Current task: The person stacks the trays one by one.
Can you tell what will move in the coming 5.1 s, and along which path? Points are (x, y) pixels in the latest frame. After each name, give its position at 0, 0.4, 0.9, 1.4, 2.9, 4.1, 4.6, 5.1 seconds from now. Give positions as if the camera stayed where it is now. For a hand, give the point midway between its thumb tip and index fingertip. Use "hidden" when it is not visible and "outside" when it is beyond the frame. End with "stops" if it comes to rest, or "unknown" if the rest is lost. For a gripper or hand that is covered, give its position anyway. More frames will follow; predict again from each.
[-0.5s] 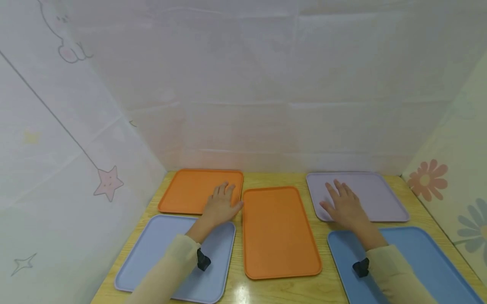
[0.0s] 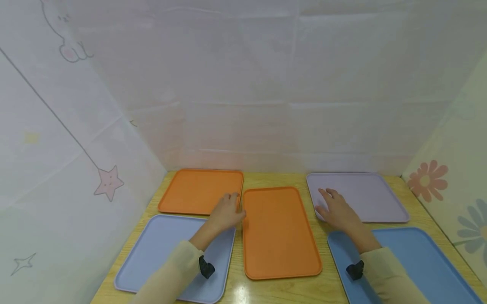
left hand: (236, 202) (239, 209) (240, 216) (238, 220) (222, 213) (163, 216) (150, 221) (140, 229)
right hand: (312, 198) (307, 200) (299, 204) (297, 211) (303, 222) stops

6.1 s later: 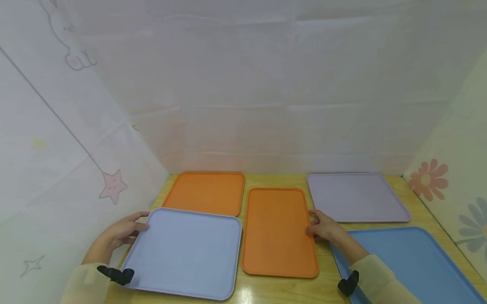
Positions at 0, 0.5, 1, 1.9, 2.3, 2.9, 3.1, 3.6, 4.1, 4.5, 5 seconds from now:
pale periwinkle tray: (185, 252) (205, 227) (235, 209) (262, 200) (267, 200) (271, 199) (272, 200) (269, 215) (271, 226) (274, 225) (277, 225)
left hand: (143, 221) (156, 210) (181, 204) (209, 205) (215, 206) (222, 210) (223, 212) (226, 212) (232, 208) (236, 207) (239, 208)
right hand: (301, 222) (303, 219) (296, 218) (291, 213) (296, 211) (301, 209) (302, 207) (300, 209) (298, 210) (300, 209) (302, 212)

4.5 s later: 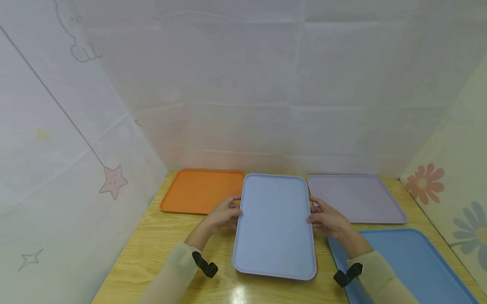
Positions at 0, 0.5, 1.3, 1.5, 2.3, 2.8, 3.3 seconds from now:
left hand: (237, 205) (240, 206) (242, 209) (241, 209) (241, 220) stops
right hand: (300, 209) (302, 212) (304, 212) (303, 212) (310, 218) (337, 220) (374, 228)

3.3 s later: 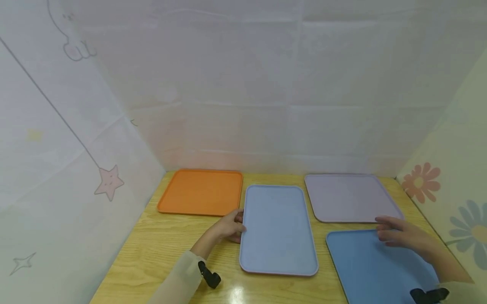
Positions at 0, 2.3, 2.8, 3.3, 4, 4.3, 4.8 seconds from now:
blue tray: (398, 270) hidden hidden (365, 228) (305, 211) (292, 204) (282, 199)
left hand: (239, 220) (239, 220) (239, 221) (239, 220) (247, 215) (252, 211) (242, 205)

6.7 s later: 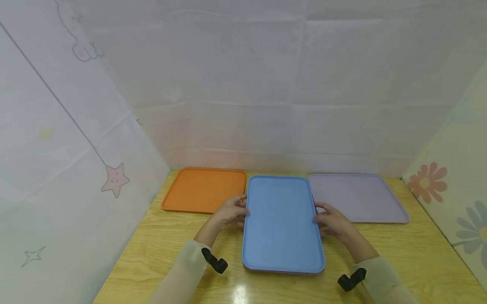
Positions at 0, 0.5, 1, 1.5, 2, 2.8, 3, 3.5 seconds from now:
left hand: (243, 204) (243, 208) (243, 209) (244, 213) (243, 217) stops
right hand: (307, 212) (307, 217) (305, 218) (305, 218) (331, 210) (380, 203) (385, 200) (389, 195)

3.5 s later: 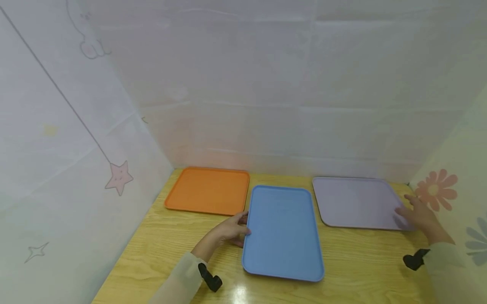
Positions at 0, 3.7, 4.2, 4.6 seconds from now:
lilac tray: (361, 202) hidden (301, 194) (291, 192)
left hand: (244, 222) (250, 205) (254, 202) (255, 201)

